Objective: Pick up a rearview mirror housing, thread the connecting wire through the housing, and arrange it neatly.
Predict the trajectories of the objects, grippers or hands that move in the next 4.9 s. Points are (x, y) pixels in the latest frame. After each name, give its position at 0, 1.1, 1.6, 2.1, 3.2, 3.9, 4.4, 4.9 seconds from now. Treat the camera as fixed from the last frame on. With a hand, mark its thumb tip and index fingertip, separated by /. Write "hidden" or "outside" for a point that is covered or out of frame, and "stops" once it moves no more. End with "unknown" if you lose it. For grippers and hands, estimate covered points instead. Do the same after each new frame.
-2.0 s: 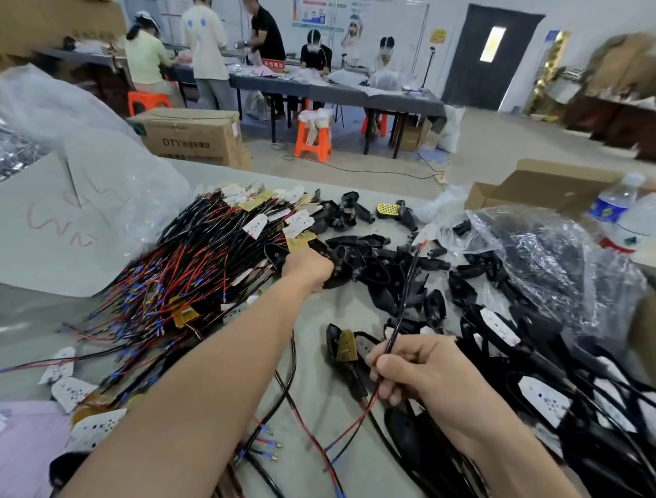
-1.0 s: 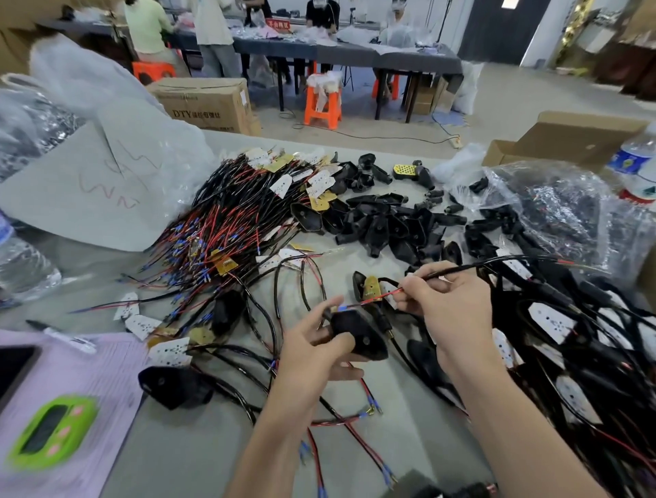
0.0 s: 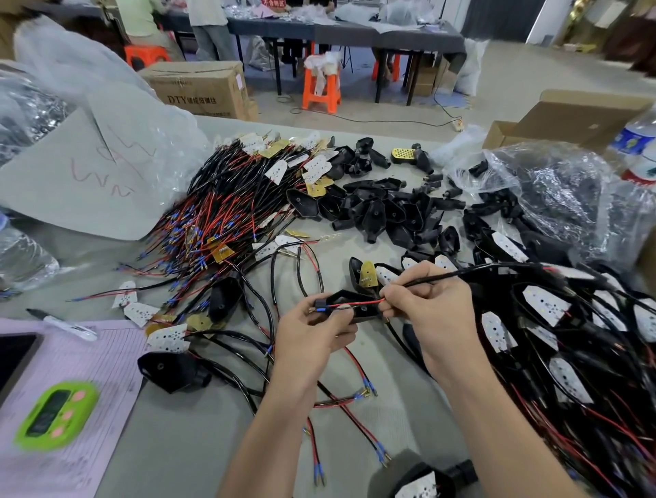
black mirror housing: (351, 305) (364, 313) (368, 276) (402, 242) (383, 264) (386, 263) (396, 280) (445, 274)
black and red wire with LED board: (480, 267) (470, 287) (419, 275) (327, 283) (362, 368) (332, 379) (347, 372) (393, 289)
left hand: (348, 311)/(337, 296) (341, 306)/(357, 297) (262, 295)/(283, 287) (233, 317)/(248, 304) (357, 248)/(353, 232) (397, 267)/(393, 277) (395, 279)/(393, 269) (402, 301)/(399, 269)
right hand: (387, 291)/(395, 289) (364, 297)/(368, 293) (382, 273)/(374, 260) (408, 232)/(410, 221) (370, 280)/(359, 241) (389, 263)/(376, 255) (406, 273)/(380, 263) (437, 258)/(435, 246)

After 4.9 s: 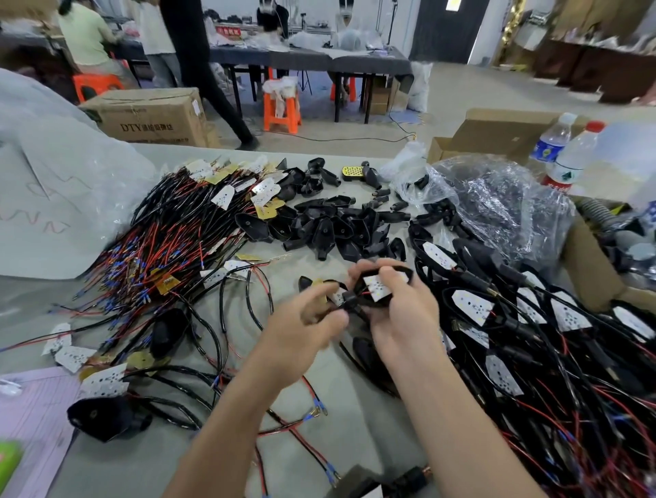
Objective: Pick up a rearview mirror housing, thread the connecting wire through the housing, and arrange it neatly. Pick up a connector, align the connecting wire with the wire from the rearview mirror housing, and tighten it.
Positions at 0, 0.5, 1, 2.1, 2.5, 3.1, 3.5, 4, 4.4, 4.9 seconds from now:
black mirror housing: (382, 286) (367, 356) (349, 437) (341, 429) (353, 445) (354, 446) (354, 450) (356, 448) (349, 449) (356, 452)
black and red wire with LED board: (336, 306) (306, 332) (322, 357) (296, 352) (296, 381) (290, 381) (299, 380) (307, 358) (295, 355) (313, 356)
black tubular connector: hidden hidden hidden hidden (344, 248) (344, 264) (323, 280) (330, 283) (330, 291) (338, 283)
left hand: (345, 317)/(341, 286) (271, 312)/(281, 305) (301, 252)/(314, 255) (300, 278)/(305, 275) (302, 298)/(304, 297) (297, 290)/(305, 296) (317, 290)/(290, 254) (309, 295)/(315, 295) (302, 261)/(321, 271) (303, 298)/(300, 315)
right hand: (375, 272)/(370, 261) (335, 324)/(327, 305) (302, 303)/(292, 317) (362, 215)/(367, 215) (341, 248)/(338, 240) (340, 263)/(338, 255) (321, 278)/(323, 267) (320, 285)/(321, 275) (339, 275)/(324, 285) (355, 271)/(335, 275)

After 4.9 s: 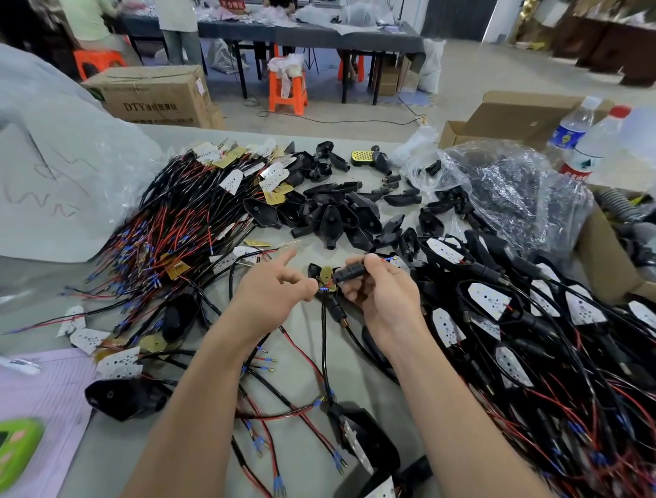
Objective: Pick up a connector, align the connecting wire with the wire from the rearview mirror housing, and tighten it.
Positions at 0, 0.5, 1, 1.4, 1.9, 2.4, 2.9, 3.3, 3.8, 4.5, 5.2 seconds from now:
black mirror housing: (366, 438) (366, 438) (367, 433) (370, 440) (369, 438) (369, 444) (369, 441) (324, 366) (295, 349) (288, 317) (290, 329)
black and red wire with LED board: (324, 344) (323, 340) (321, 339) (321, 341) (319, 339) (314, 364) (334, 334) (358, 261) (326, 262) (387, 251) (413, 274)
black tubular connector: (350, 272) (346, 270) (339, 270) (338, 272) (341, 270) (340, 266) (343, 267) (341, 303) (311, 293) (334, 290) (341, 309)
left hand: (315, 287)/(311, 304) (311, 274)/(317, 288) (315, 268)/(317, 259) (317, 276)/(320, 268) (321, 271)/(330, 272) (317, 266)/(319, 268) (336, 272)/(361, 283) (335, 310)/(350, 324) (314, 301)/(318, 305) (318, 330)/(313, 293) (320, 326)/(322, 306)
right hand: (367, 260)/(347, 264) (362, 258)/(343, 263) (356, 257)/(338, 261) (352, 261)/(335, 265) (354, 258)/(340, 259) (351, 254)/(338, 258) (357, 205)/(345, 221) (400, 161)/(388, 165) (318, 288)/(309, 290) (350, 297)/(337, 281) (357, 315)/(342, 303)

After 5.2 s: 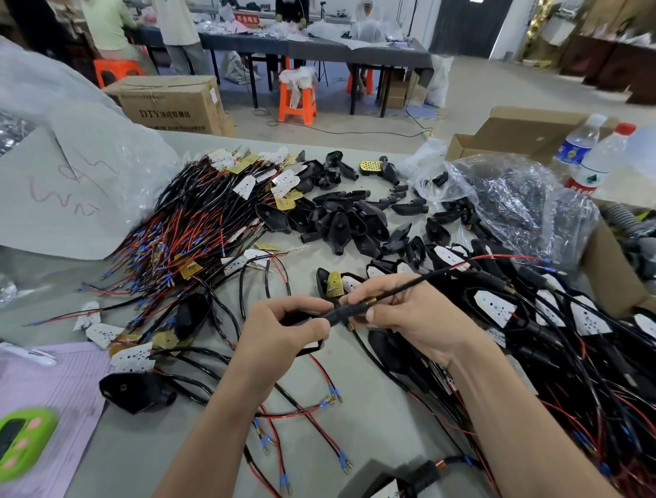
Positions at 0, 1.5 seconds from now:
black mirror housing: (300, 329) (511, 259)
black and red wire with LED board: (420, 279) (587, 310)
black tubular connector: (350, 311) (552, 287)
left hand: (330, 326)/(332, 307) (510, 260)/(487, 231)
right hand: (365, 318)/(351, 304) (497, 320)/(486, 305)

